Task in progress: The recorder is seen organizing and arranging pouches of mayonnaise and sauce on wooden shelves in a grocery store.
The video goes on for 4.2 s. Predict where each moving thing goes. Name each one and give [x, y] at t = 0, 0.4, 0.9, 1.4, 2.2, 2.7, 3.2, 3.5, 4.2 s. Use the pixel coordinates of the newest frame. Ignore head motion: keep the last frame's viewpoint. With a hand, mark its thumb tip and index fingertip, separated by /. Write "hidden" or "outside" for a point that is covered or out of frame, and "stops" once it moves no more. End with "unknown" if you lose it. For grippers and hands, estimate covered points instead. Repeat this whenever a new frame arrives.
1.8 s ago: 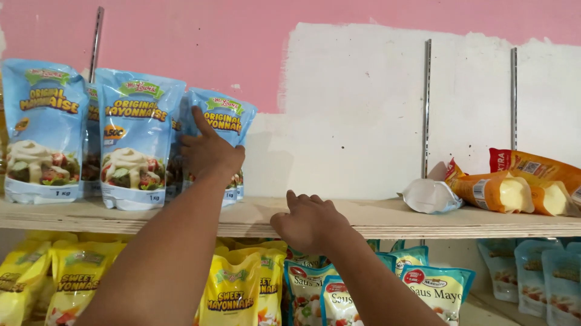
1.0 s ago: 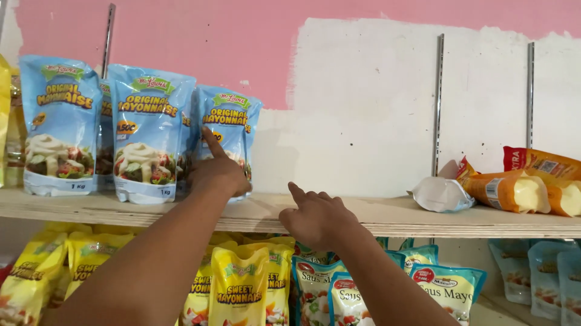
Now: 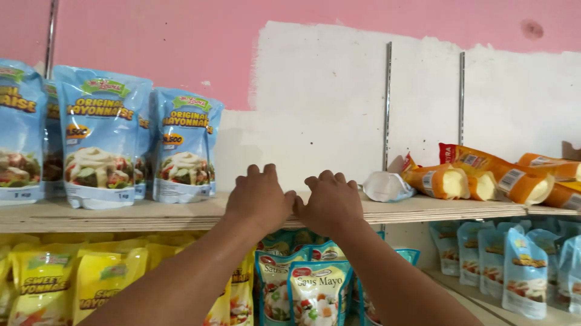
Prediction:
light blue Original Mayonnaise pouch: [387, 187] [383, 186] [380, 185] [340, 188] [292, 177] [251, 134] [230, 146] [203, 145] [182, 142]
left hand: [291, 194]/[268, 172] [346, 190]/[345, 187] [352, 183]/[346, 189] [337, 139]/[318, 163] [274, 145]/[270, 151] [232, 86]/[220, 95] [217, 82]/[211, 82] [196, 164]/[187, 153] [189, 209]/[162, 167]
right hand: [300, 199]/[309, 184] [368, 195]/[372, 178] [397, 184]/[405, 178] [367, 182]/[361, 176] [310, 167]/[324, 160] [240, 201]/[287, 151] [215, 199]/[260, 156] [187, 198]/[236, 154] [186, 202]/[215, 160]

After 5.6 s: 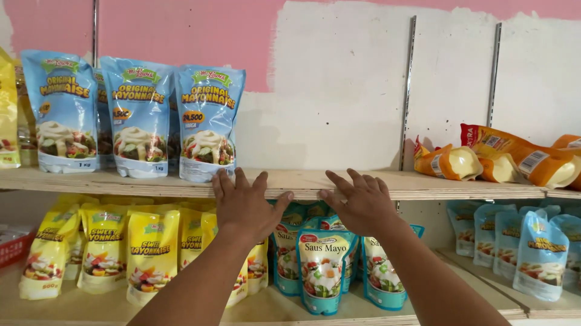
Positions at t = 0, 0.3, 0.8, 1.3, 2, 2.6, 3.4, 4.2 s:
yellow and red Mamayo pouch: [447, 162] [447, 162] [447, 162] [447, 162] [447, 162] [436, 162] [435, 158] [362, 172]
left hand: [291, 186]/[262, 174] [291, 186]/[264, 170] [288, 187]/[266, 167] [288, 186]/[265, 169] [329, 187]/[307, 177] [338, 181]/[319, 181] [350, 177]/[337, 178] [320, 169]/[311, 167]
right hand: [324, 191]/[330, 174] [321, 189]/[331, 171] [322, 187]/[334, 167] [321, 187]/[335, 167] [334, 193]/[329, 177] [430, 178]/[429, 154] [435, 171]/[431, 166] [393, 196]/[383, 197]

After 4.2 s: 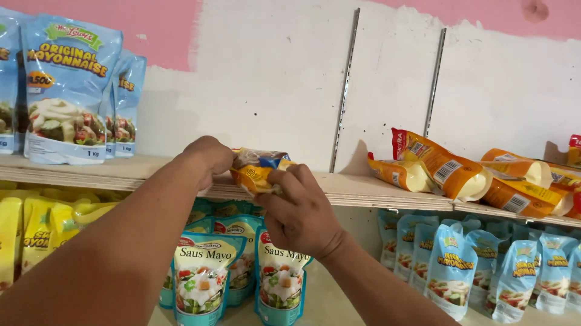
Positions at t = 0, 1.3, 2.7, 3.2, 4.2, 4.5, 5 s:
yellow and red Mamayo pouch: [261, 172] [256, 185] [241, 109] [237, 113] [182, 112] [174, 113] [170, 111]
left hand: [226, 165]/[222, 163] [222, 144]/[222, 148] [250, 161]/[228, 105] [242, 149]/[211, 94] [199, 155]/[157, 97] [191, 155]/[147, 96] [186, 156]/[143, 94]
right hand: [269, 202]/[258, 202] [248, 273]/[241, 247] [264, 188]/[272, 172] [267, 184]/[276, 202] [204, 173]/[215, 173] [196, 176]/[210, 175] [202, 174]/[214, 174]

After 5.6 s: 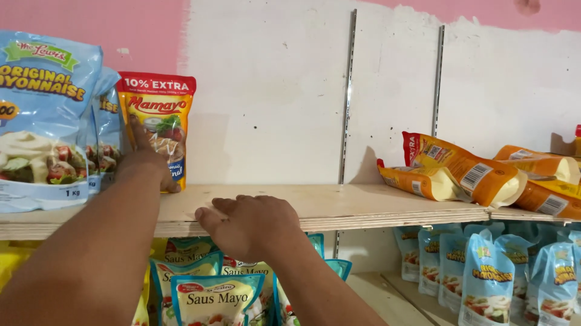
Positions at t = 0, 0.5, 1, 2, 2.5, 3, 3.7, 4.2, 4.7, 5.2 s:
yellow and red Mamayo pouch: [468, 171] [468, 171] [468, 171] [468, 171] [460, 169] [457, 153] [277, 120] [270, 133] [273, 125] [267, 131]
left hand: [173, 191]/[128, 119] [175, 193]/[131, 126] [222, 189]/[207, 187] [349, 213]/[316, 195] [403, 218]/[371, 201] [408, 172]/[375, 195] [294, 97]/[263, 94] [282, 111]/[257, 119] [293, 163]/[235, 114] [277, 169]/[232, 118]
right hand: [205, 209]/[215, 203] [199, 211]/[215, 217] [229, 208]/[228, 196] [396, 188]/[401, 171] [471, 186]/[490, 169] [455, 158]/[471, 158] [296, 217]/[321, 189] [257, 198]/[294, 160] [271, 202]/[278, 179] [307, 208]/[303, 193]

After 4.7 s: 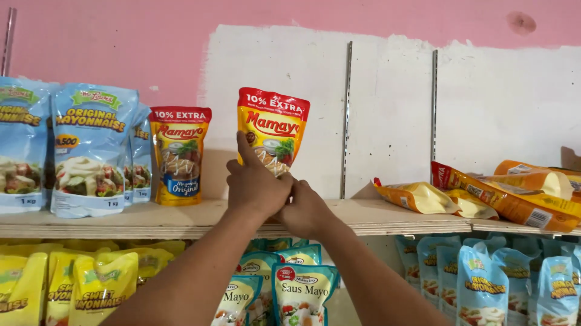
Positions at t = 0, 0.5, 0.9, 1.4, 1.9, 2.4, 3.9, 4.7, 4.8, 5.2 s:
yellow and red Mamayo pouch: [270, 145] [266, 150] [227, 149] [180, 151] stops
left hand: [287, 177]/[238, 136] [276, 182]/[237, 140] [244, 190]/[192, 139] [198, 187]/[145, 139] [193, 203]/[139, 154] [182, 204]/[154, 171] [191, 148]/[147, 122] [187, 204]/[135, 155] stops
right hand: [268, 211]/[277, 191] [303, 217]/[301, 205] [264, 209]/[276, 200] [258, 212]/[273, 215] [260, 211]/[275, 212] [262, 210]/[276, 213] [262, 225]/[266, 229] [270, 226]/[265, 223] [269, 226]/[264, 223] [264, 227]/[267, 229]

